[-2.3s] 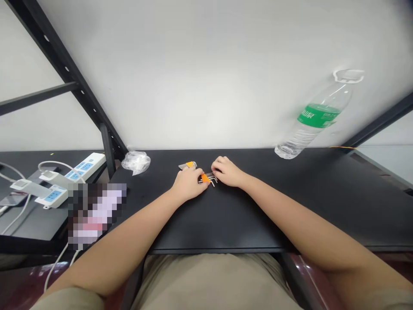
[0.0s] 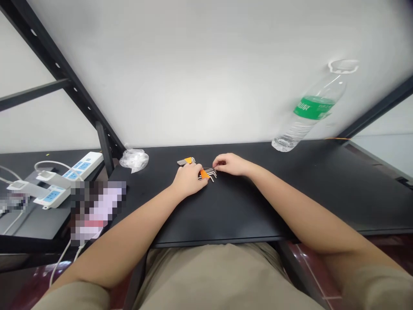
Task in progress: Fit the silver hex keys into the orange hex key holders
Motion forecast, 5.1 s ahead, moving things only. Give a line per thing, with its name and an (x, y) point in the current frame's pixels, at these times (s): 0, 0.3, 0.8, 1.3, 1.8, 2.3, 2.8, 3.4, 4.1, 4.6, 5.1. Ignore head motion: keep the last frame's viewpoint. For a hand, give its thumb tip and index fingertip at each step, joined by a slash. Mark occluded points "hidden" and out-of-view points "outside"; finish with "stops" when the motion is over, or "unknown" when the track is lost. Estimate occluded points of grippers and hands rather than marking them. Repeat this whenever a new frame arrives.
orange hex key holder: (204, 174) (203, 175) (204, 176) (204, 175) (203, 175) (202, 175) (198, 176) (198, 176) (197, 175) (192, 176) (192, 175)
left hand: (207, 179)/(202, 177) (205, 179)/(202, 177) (206, 181)/(202, 178) (207, 181)/(201, 178) (206, 181)/(200, 179) (206, 180)/(199, 178) (202, 180)/(197, 177) (201, 181)/(196, 178) (200, 181)/(195, 178) (195, 182)/(192, 177) (195, 180)/(191, 175)
right hand: (218, 169)/(215, 169) (221, 167)/(216, 168) (217, 170)/(215, 171) (213, 174)/(213, 172) (214, 179)/(211, 173) (217, 175)/(211, 172) (219, 173)/(218, 175) (220, 175)/(222, 177) (225, 174)/(224, 173) (217, 175)/(217, 173) (219, 171)/(216, 164)

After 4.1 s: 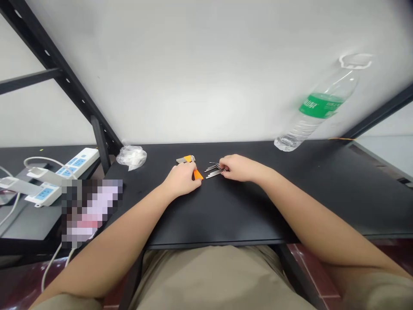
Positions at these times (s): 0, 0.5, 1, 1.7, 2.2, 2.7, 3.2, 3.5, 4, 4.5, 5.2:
orange hex key holder: (197, 174) (191, 175) (192, 174) (191, 174) (196, 176) (195, 164) (196, 163) (200, 168) (197, 170) stops
bunch of silver hex keys: (214, 171) (208, 173) (212, 169) (212, 168) (222, 160) hidden hidden hidden hidden hidden hidden
large silver hex key: hidden hidden hidden hidden hidden (214, 166) (209, 166) (209, 171) (205, 177) stops
silver hex key: hidden hidden hidden hidden hidden hidden hidden hidden hidden (220, 162) (207, 170)
left hand: (200, 180)/(195, 177) (195, 181)/(191, 176) (195, 179)/(190, 174) (194, 179)/(190, 175) (199, 183)/(196, 173) (196, 170)/(198, 160) (199, 168)/(201, 157) (206, 176)/(205, 159) (203, 178)/(204, 165) (201, 176)/(201, 164) (201, 177)/(201, 164)
right hand: (226, 173)/(225, 172) (218, 174)/(218, 173) (220, 170)/(217, 163) (221, 169)/(217, 166) (229, 164)/(227, 161) (225, 167)/(221, 168) (219, 167)/(215, 168) (210, 171)/(210, 168) (202, 171)/(204, 170) (229, 164)/(229, 165) (216, 170)/(210, 172)

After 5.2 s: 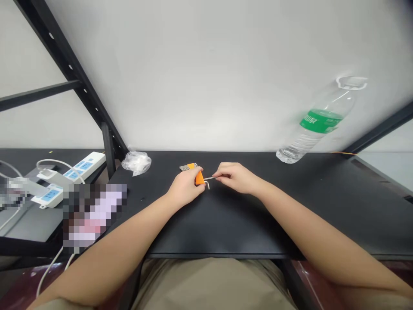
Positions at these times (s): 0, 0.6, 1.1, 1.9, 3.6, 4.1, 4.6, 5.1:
orange hex key holder: (199, 178) (202, 181) (201, 179) (200, 178) (209, 183) (208, 184) (203, 181) (202, 180)
large silver hex key: (207, 183) (210, 188) (207, 185) (207, 184) (217, 189) (216, 190) (211, 187) (209, 186)
silver hex key: hidden hidden (225, 170) (211, 178) hidden hidden hidden hidden
silver hex key: hidden hidden hidden hidden (232, 168) (232, 168) (232, 168) (223, 172)
left hand: (204, 185)/(204, 172) (206, 188)/(207, 181) (205, 185)/(206, 173) (204, 186)/(205, 172) (212, 190)/(212, 178) (212, 190)/(211, 177) (208, 188)/(208, 176) (205, 187)/(207, 172)
right hand: (219, 178)/(214, 181) (215, 184)/(212, 179) (234, 171)/(232, 173) (220, 179)/(216, 182) unknown

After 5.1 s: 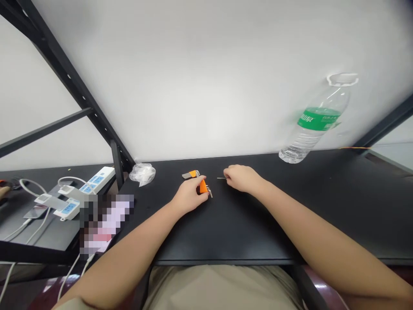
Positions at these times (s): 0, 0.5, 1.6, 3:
silver hex key: (222, 178) (208, 182) (208, 182) hidden
right hand: (231, 179)/(230, 181) (218, 182)/(218, 184) (218, 180)/(214, 185) (232, 184)/(232, 185)

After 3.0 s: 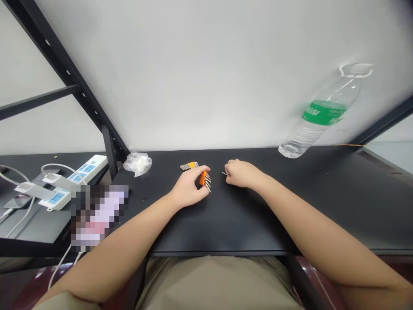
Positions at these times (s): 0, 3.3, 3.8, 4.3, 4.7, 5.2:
small silver hex key: hidden (235, 158) (235, 158) (235, 158) (231, 167) (222, 175)

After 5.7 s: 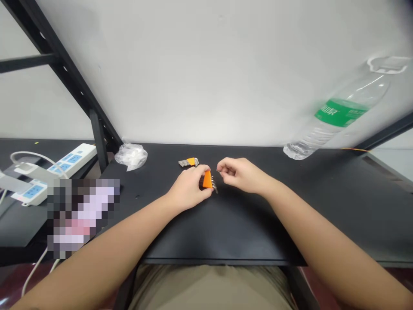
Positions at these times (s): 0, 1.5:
orange hex key holder: (207, 179) (208, 188)
small silver hex key: (216, 172) (210, 182)
left hand: (211, 190)/(211, 174) (214, 199)/(211, 183)
right hand: (225, 177)/(221, 175) (214, 181)/(207, 185)

